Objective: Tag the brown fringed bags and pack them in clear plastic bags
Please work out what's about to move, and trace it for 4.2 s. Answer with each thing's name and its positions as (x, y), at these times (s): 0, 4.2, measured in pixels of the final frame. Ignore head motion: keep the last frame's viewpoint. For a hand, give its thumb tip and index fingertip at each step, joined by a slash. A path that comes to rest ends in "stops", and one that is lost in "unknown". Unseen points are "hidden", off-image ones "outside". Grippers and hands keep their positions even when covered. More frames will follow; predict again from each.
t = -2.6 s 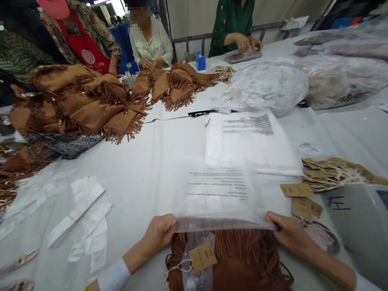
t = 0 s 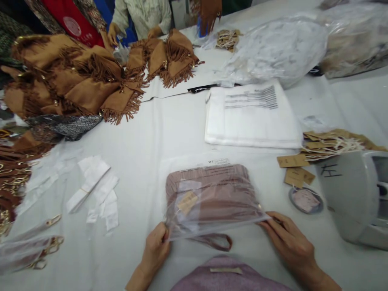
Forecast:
brown fringed bag with tag: (211, 200) (206, 233)
clear printed plastic bag: (211, 196) (206, 211)
left hand: (169, 229)/(165, 241) (207, 268)/(214, 241)
right hand: (264, 224)/(259, 214) (241, 250)/(247, 234)

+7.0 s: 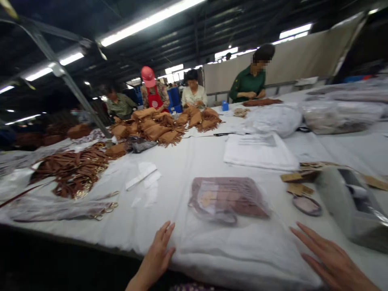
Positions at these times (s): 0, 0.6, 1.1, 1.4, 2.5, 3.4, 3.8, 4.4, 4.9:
brown fringed bag with tag: (228, 198) (228, 198) (228, 198) (228, 198) (228, 198) (228, 198) (224, 218) (220, 223) (219, 222)
clear printed plastic bag: (230, 217) (232, 243) (230, 240) (230, 234) (222, 230) (223, 226) (225, 222) (221, 226) (219, 225)
left hand: (170, 246)/(174, 224) (182, 270)/(196, 265) (196, 273)/(206, 275) (194, 254)/(201, 254) (195, 255)/(199, 254) (191, 247)/(198, 246) (187, 220)/(189, 230) (181, 223)/(182, 226) (184, 220)/(184, 214)
right hand: (302, 255)/(292, 233) outside outside (301, 266)/(278, 254) (285, 261)/(256, 239) (283, 268)/(270, 265) (277, 232)/(278, 244) (268, 226)/(268, 233) (270, 223)/(273, 224)

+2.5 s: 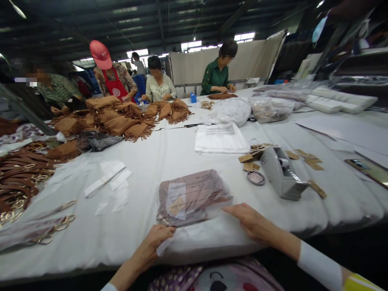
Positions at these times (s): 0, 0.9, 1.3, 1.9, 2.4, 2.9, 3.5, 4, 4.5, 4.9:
brown fringed bag with tag: (193, 197) (193, 197) (200, 195) (197, 196) (198, 197) (201, 200) (196, 192) (197, 196) (198, 200) (195, 196)
clear printed plastic bag: (195, 210) (196, 207) (197, 203) (194, 207) (193, 207) (192, 207) (191, 199) (193, 202) stops
piece of clear tape: hidden hidden hidden hidden hidden hidden hidden hidden (273, 198) (221, 197)
left hand: (172, 241)/(176, 239) (168, 235)/(175, 232) (162, 210)/(165, 219) (157, 215)/(158, 218) (159, 212)/(159, 206) (223, 222)/(219, 200) (219, 215)/(220, 202) unknown
right hand: (242, 221)/(222, 211) (241, 226)/(233, 227) (236, 200)/(237, 209) (230, 198)/(230, 203) (232, 195)/(234, 195) (235, 193)/(234, 194) unknown

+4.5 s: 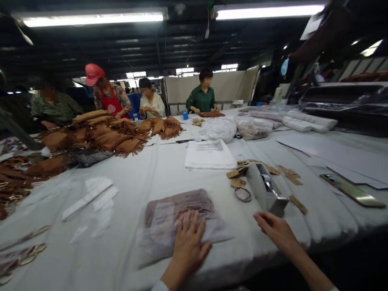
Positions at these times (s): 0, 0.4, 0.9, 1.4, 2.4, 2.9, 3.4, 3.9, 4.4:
piece of clear tape: (254, 214) (207, 214) (201, 211) (195, 209) hidden hidden hidden hidden hidden
piece of clear tape: hidden hidden hidden hidden hidden (287, 215) (254, 214) (156, 228) (155, 213)
right hand: (255, 215)/(254, 220) (212, 217)/(211, 219) unknown

